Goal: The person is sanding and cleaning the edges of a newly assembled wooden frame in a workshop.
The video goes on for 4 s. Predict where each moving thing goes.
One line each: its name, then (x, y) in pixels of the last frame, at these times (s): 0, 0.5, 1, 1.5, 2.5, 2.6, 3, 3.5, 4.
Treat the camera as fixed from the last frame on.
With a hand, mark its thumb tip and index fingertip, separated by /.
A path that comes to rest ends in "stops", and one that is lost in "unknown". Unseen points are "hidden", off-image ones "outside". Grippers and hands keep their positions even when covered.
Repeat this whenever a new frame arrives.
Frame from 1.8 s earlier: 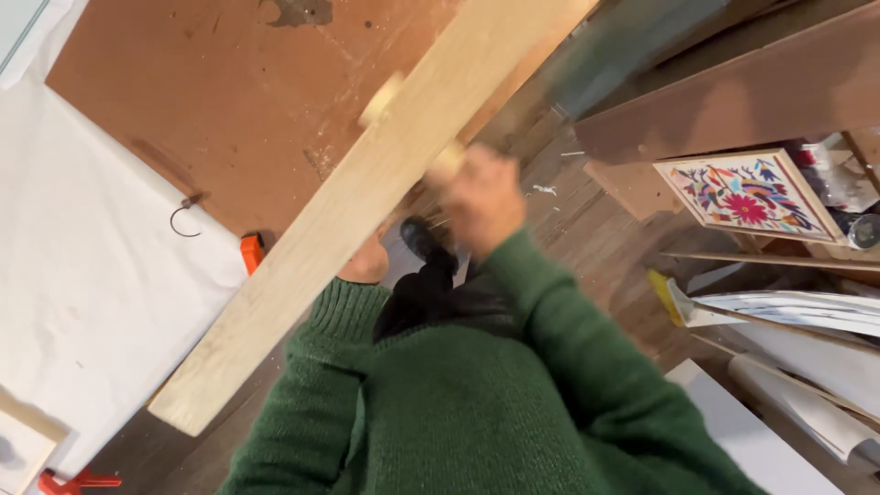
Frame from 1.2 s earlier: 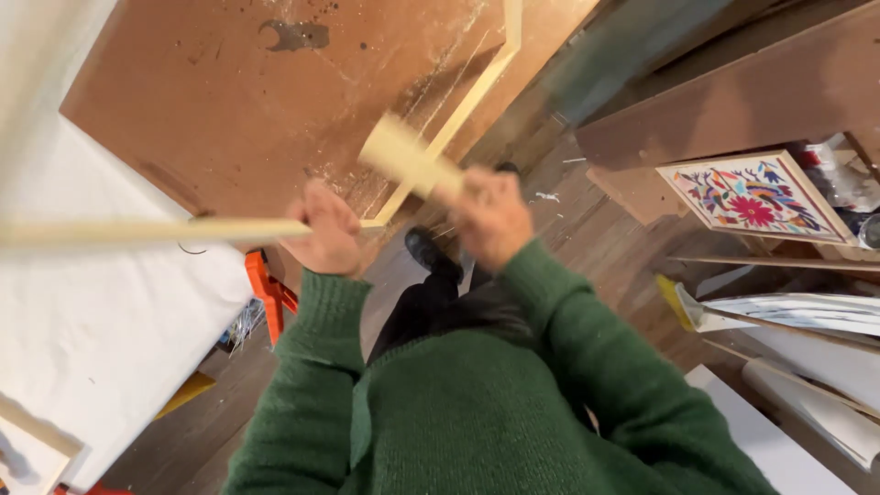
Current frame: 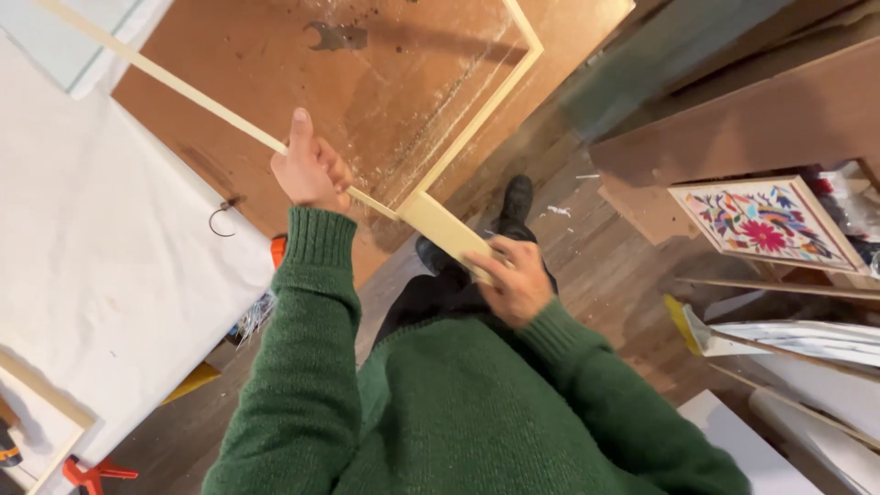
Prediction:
light wooden frame: (330, 69) (429, 56) (520, 48) (409, 99) (403, 104) (416, 118) (433, 123) (594, 272) (481, 354)
pale yellow sanding block: (451, 237) (573, 226) (610, 173) (503, 97) (413, 119) stops
left hand: (295, 113)/(306, 151) (340, 104)/(285, 139) (432, 162)/(366, 165) (302, 221)/(286, 206) (287, 196)/(297, 193) (310, 198)/(321, 197) (261, 186)/(296, 193) (459, 336)/(451, 313) (450, 430)/(437, 400)
right hand: (483, 281)/(471, 256) (597, 271)/(596, 243) (639, 219)/(638, 190) (551, 135)/(540, 99) (595, 257)/(585, 241) (614, 256)/(604, 239) (650, 260)/(635, 244) (667, 270)/(752, 198) (526, 213)/(514, 157)

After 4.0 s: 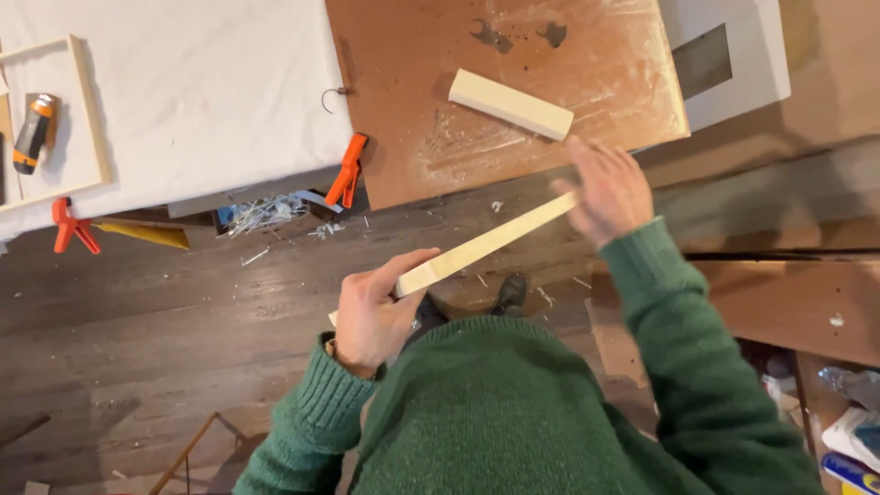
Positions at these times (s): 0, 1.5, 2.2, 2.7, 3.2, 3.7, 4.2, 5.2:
light wooden frame: (474, 252) (457, 242) (459, 267) (472, 262) (448, 266) (484, 235) (487, 222) (415, 255)
left hand: (425, 282)/(431, 254) (362, 293)/(363, 273) (364, 308)/(369, 293) (403, 313)/(401, 301) (323, 310)/(332, 305) (439, 275)/(430, 251) (441, 301)/(445, 283) (355, 269)/(355, 259)
right hand: (557, 183)/(573, 139) (568, 166)/(565, 147) (522, 247)/(549, 246) (489, 256)/(502, 252) (612, 179)/(583, 213) (456, 255)/(440, 208) (439, 246)/(435, 206) (495, 259)/(492, 239)

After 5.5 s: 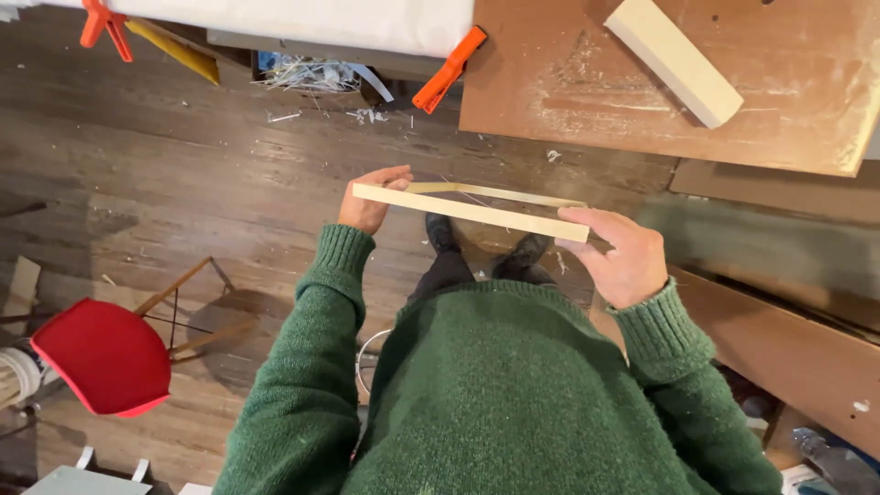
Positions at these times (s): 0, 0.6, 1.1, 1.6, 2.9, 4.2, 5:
light wooden frame: (470, 209) (449, 217) (587, 227) (595, 249) (520, 255) (552, 256) (567, 246)
left hand: (403, 185)/(404, 170) (386, 216)/(344, 158) (492, 253)/(493, 268) (445, 240)/(453, 275) (391, 234)/(403, 276) (487, 264)/(463, 304) (450, 266)/(422, 289)
right hand: (564, 241)/(568, 210) (526, 257)/(529, 214) (514, 240)/(505, 190) (520, 229)/(544, 192) (620, 217)/(640, 212) (588, 216)/(611, 193) (580, 238)/(576, 193)

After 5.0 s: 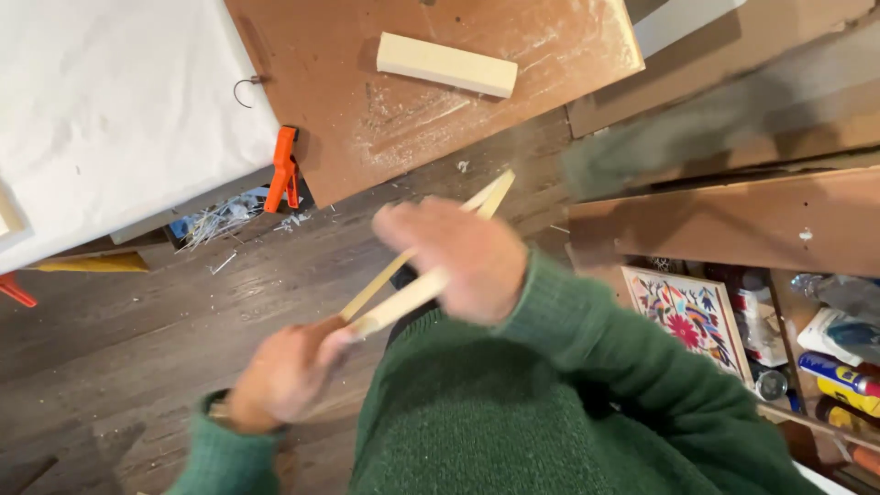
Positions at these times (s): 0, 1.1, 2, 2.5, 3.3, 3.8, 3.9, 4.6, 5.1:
light wooden frame: (426, 261) (423, 290) (236, 310) (128, 172) outside outside outside outside outside
left hand: (345, 330)/(344, 360) (326, 339)/(322, 374) outside (270, 460)/(282, 451) (131, 446)/(105, 450) (74, 411)/(58, 418) (71, 411)/(55, 418) outside outside
right hand: (414, 255)/(386, 222) (494, 228)/(478, 211) (390, 242)/(384, 247) (187, 229)/(212, 234) outside outside outside outside outside

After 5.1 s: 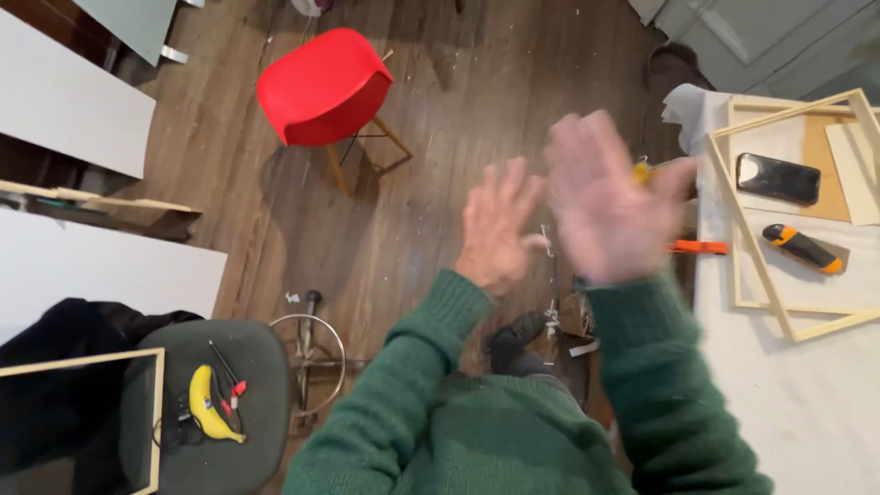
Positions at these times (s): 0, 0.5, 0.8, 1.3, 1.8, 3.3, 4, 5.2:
light wooden frame with clear pane: (76, 429) (76, 429) (76, 429) (76, 429) (76, 429) outside outside outside
left hand: (551, 240)/(538, 177) (455, 182)/(478, 158) (351, 185)/(385, 161) (393, 182)/(404, 138) (333, 382)/(319, 363) (379, 489)/outside outside outside
right hand: (703, 162)/(593, 116) (524, 212)/(505, 148) (584, 175)/(567, 138) (511, 200)/(497, 179) (554, 314)/(552, 323) outside outside outside

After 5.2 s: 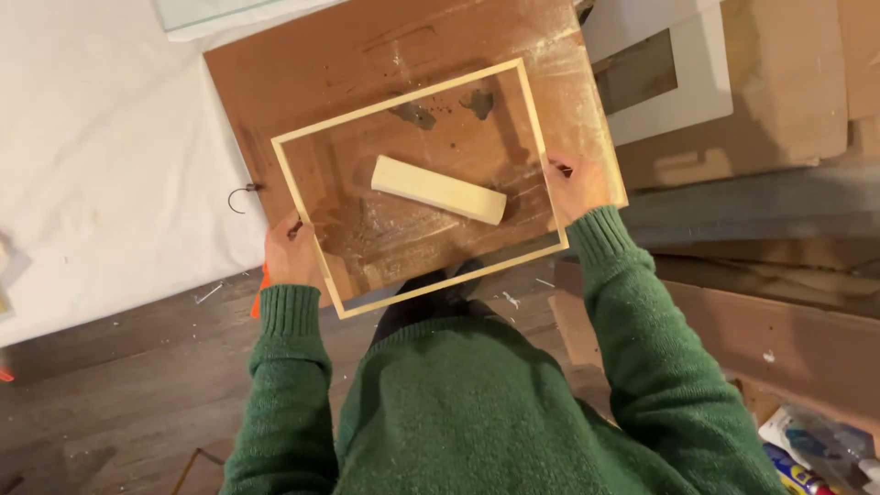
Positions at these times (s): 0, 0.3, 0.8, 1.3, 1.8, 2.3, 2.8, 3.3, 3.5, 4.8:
left hand: (306, 229)/(314, 220) (310, 215)/(310, 211) (331, 289)/(316, 281) (358, 307)/(338, 302) (393, 286)/(378, 271) (448, 277)/(425, 255) (445, 273)/(429, 256) (442, 273)/(431, 261) (442, 272)/(433, 262) (438, 274)/(432, 250)
right hand: (548, 167)/(548, 158) (542, 150)/(546, 140) outside outside (580, 41)/(563, 30) (533, 64)/(516, 49) (543, 57)/(519, 49) (551, 52)/(527, 45) (585, 8)/outside (584, 235)/(568, 216)

